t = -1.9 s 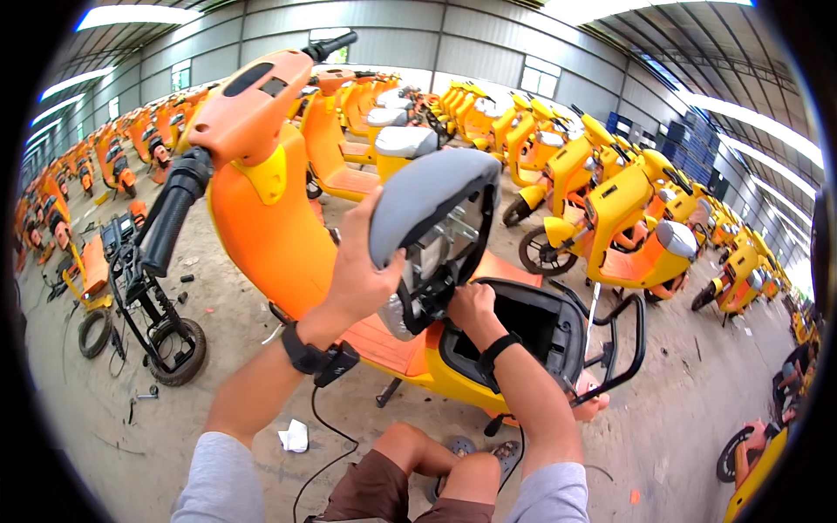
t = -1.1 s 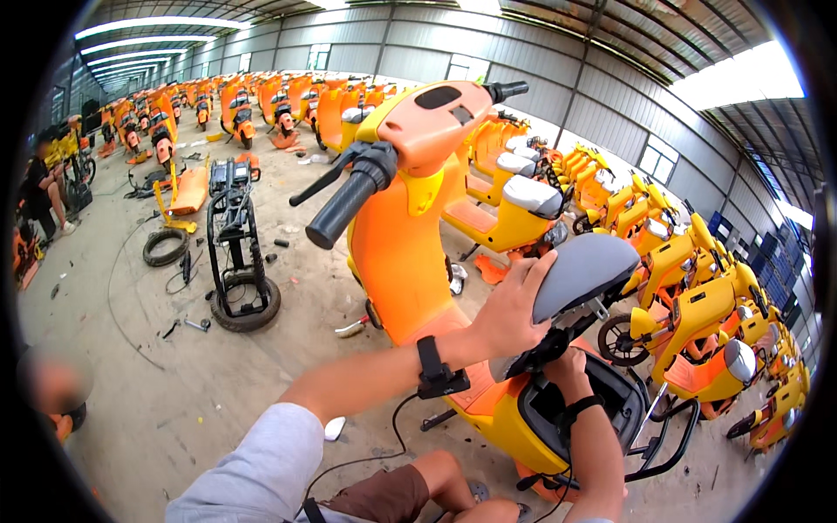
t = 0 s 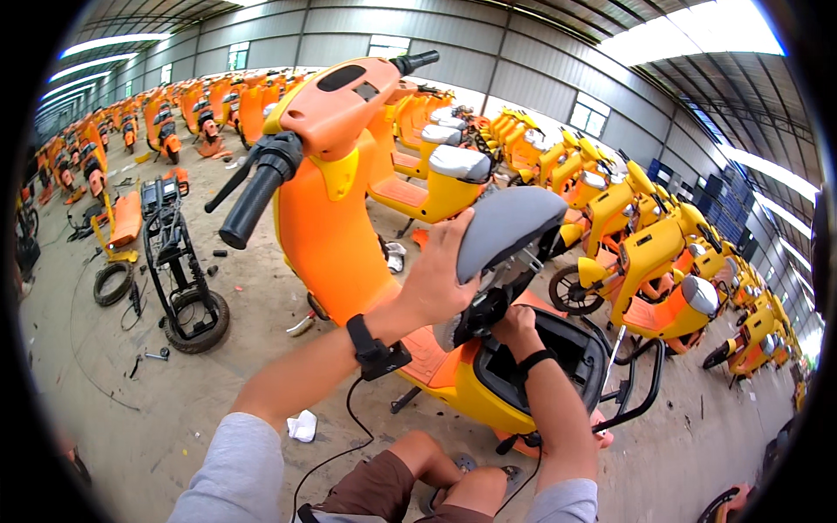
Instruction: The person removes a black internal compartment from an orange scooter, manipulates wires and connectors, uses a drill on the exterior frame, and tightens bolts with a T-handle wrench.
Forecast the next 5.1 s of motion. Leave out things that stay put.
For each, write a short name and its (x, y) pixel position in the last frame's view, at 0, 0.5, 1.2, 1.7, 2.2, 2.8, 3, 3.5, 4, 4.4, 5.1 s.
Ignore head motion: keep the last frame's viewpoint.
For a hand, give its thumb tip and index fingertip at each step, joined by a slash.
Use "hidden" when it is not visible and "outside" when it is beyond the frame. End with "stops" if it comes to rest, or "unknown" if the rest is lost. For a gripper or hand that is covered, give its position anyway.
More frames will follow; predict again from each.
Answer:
left hand: (474, 270)/(471, 210) (468, 269)/(465, 209) (467, 267)/(466, 208) (452, 262)/(454, 205) (446, 247)/(451, 198) (439, 248)/(439, 203) (445, 251)/(446, 204) (447, 255)/(450, 203) (450, 255)/(455, 204) (443, 251)/(449, 200) (452, 256)/(456, 201)
right hand: (497, 322)/(498, 320) (497, 322)/(498, 321) (496, 324)/(497, 323) (482, 321)/(484, 320) (485, 316)/(486, 316) (487, 318)/(489, 317) (488, 316)/(490, 313) (484, 319)/(489, 316) (489, 314)/(489, 311) (481, 316)/(483, 312) (488, 317)/(486, 313)

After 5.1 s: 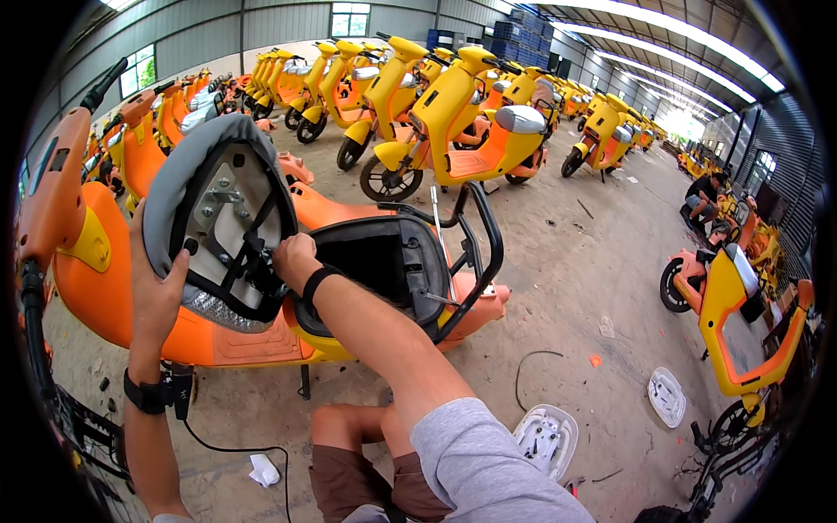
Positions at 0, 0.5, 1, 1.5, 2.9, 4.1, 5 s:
grey padded scooter seat: (222, 220) (222, 224) (210, 229) (213, 227) (211, 227) (209, 231) (220, 397)
left hand: (178, 252)/(148, 199) (184, 249)/(152, 193) (184, 253)/(145, 201) (189, 254)/(148, 199) (192, 258)/(146, 204) (192, 256)/(148, 206) (193, 430)/(191, 424)
right hand: (291, 266)/(288, 263) (287, 269)/(289, 268) (297, 268)/(297, 265) (302, 266)/(301, 264) (298, 265)/(302, 264) (284, 259)/(292, 260) (486, 400)/(489, 415)

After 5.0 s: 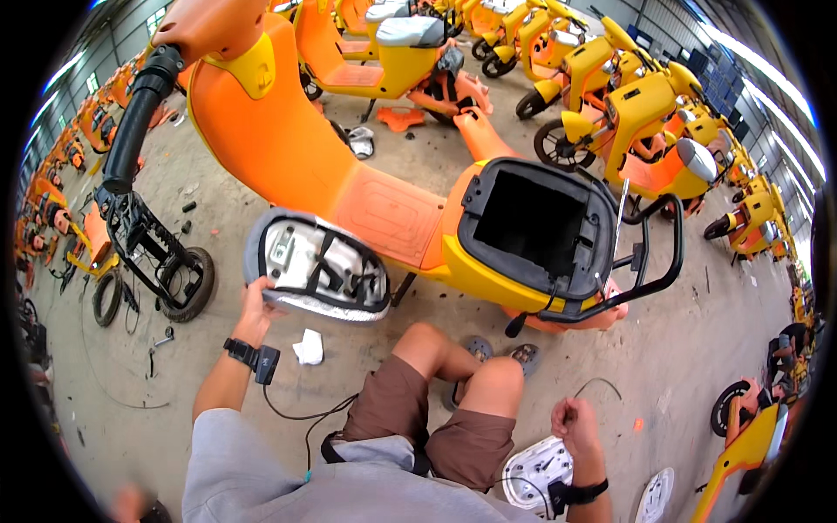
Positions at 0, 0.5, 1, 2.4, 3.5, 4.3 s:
grey padded scooter seat: (316, 265) (290, 282) (545, 412) (559, 408) (567, 469) (569, 467)
left hand: (268, 284)/(269, 278) (219, 324)/(230, 305) (304, 349)/(337, 312) (387, 341)/(393, 348) (384, 342)/(389, 346) (531, 263)/(536, 252)
right hand: (568, 399)/(561, 414) (513, 422)/(495, 431) (517, 484)/(512, 448) (523, 444)/(515, 452) (525, 486)/(511, 484) (530, 471)/(533, 465)

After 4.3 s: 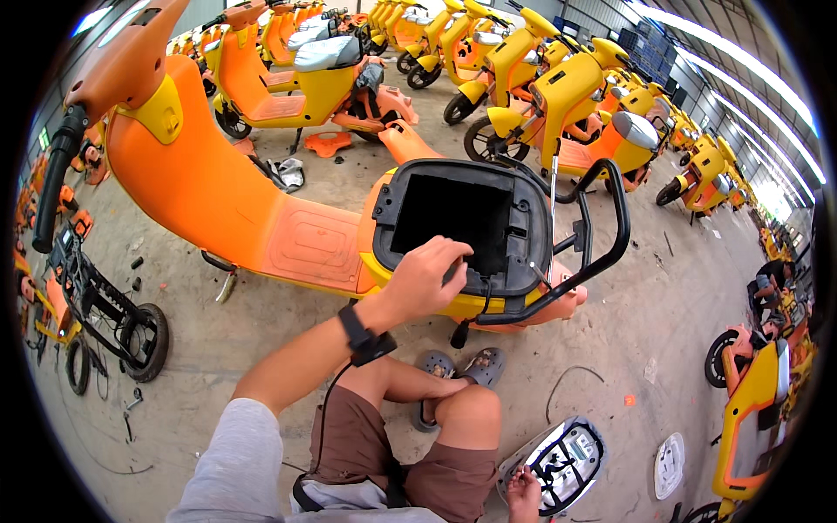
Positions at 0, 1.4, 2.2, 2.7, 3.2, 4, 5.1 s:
left hand: (459, 267)/(462, 255) (462, 263)/(452, 265) (444, 247)/(439, 240) (463, 266)/(456, 271) (465, 271)/(458, 273) (457, 284)/(457, 273) (469, 299)/(457, 267)
right hand: (524, 475)/(525, 468) (511, 472)/(508, 465) (487, 505)/(496, 502) (478, 491)/(478, 484) (529, 423)/(531, 410) (509, 348)/(532, 330) (542, 317)/(551, 295)

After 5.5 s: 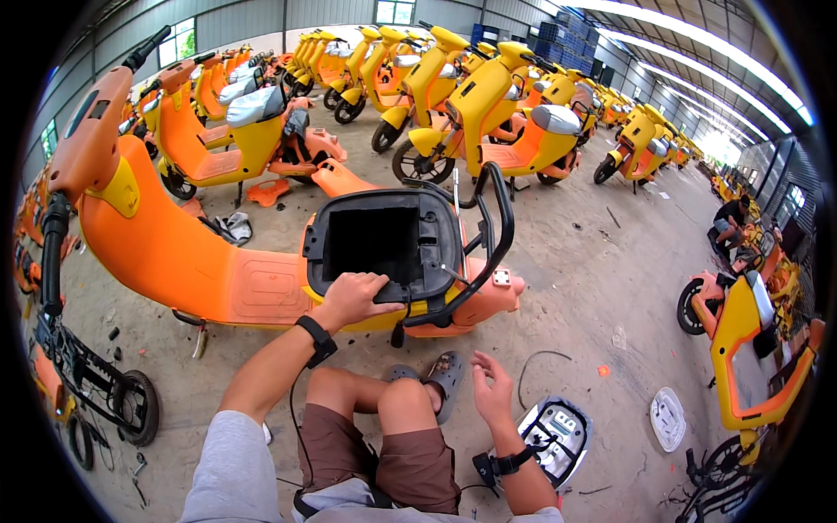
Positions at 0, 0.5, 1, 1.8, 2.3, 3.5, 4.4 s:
black plastic storage compartment: (382, 243) (382, 243) (375, 242) (383, 247) (389, 237) (380, 240) (392, 271)
metal T-handle wrench: (460, 233) (460, 227) (442, 193) (549, 403) (535, 465) (520, 501) outside
black and blue cable connector: (398, 336) (398, 336) (398, 336) (398, 336) (417, 365) (397, 307) (443, 341)
left hand: (400, 308)/(383, 283) (401, 307)/(384, 282) (398, 306)/(383, 282) (385, 311)/(356, 290) (374, 300)/(354, 276) (323, 335)/(355, 312) (353, 357)/(367, 333)
right hand: (475, 367)/(476, 353) (459, 280)/(465, 268) (449, 211)/(456, 206) (634, 422)/(626, 415) (530, 474)/(529, 473) (505, 509)/(508, 508) (527, 453)/(544, 436)

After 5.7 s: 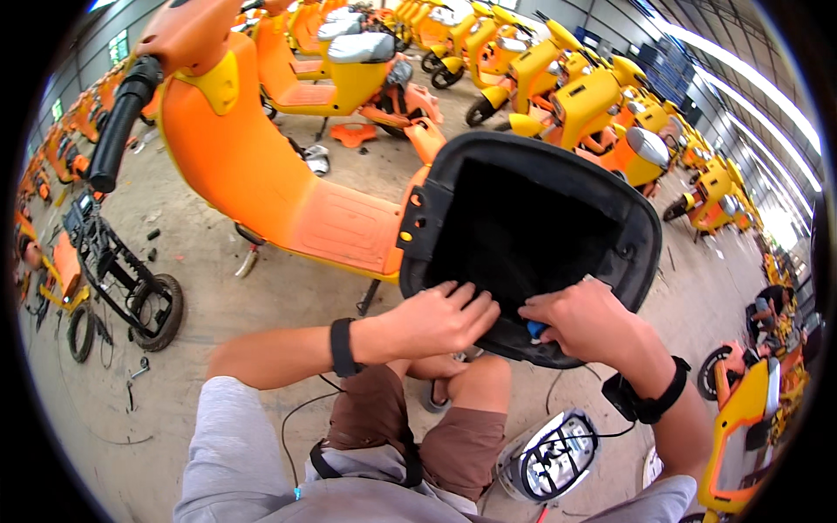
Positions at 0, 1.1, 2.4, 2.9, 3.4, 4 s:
black plastic storage compartment: (526, 246) (524, 248) (500, 249) (525, 250) (536, 283) (512, 276)
black and blue cable connector: (538, 327) (531, 327) hidden hidden (516, 344) (510, 354)
left hand: (466, 326)/(484, 305) (470, 357)/(481, 305) (373, 209)/(370, 201) (397, 175)/(393, 156) (489, 275)/(471, 283) (486, 333)/(460, 331)
right hand: (544, 341)/(533, 313) (532, 342)/(534, 317) (511, 349)/(514, 327) (522, 348)/(526, 331) (526, 360)/(523, 331) (521, 365)/(517, 347)

